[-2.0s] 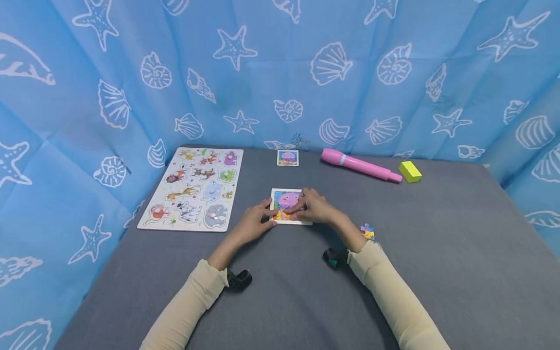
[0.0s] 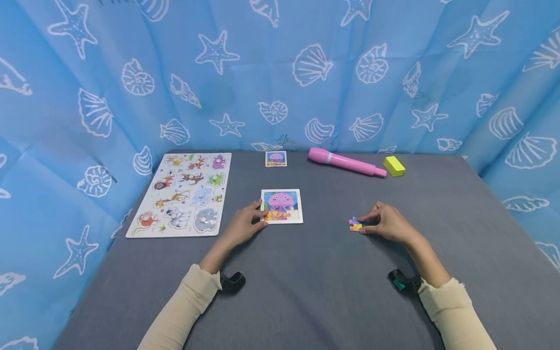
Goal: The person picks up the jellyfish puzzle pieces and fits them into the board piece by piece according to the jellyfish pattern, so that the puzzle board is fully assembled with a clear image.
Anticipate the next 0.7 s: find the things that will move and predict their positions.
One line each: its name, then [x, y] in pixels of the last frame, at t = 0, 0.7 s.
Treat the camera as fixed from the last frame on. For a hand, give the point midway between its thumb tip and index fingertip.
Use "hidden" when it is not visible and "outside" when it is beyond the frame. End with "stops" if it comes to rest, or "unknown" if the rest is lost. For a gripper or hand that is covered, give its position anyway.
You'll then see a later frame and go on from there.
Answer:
blue and yellow jigsaw piece: [355, 225] [311, 209]
right hand: [365, 227] [325, 213]

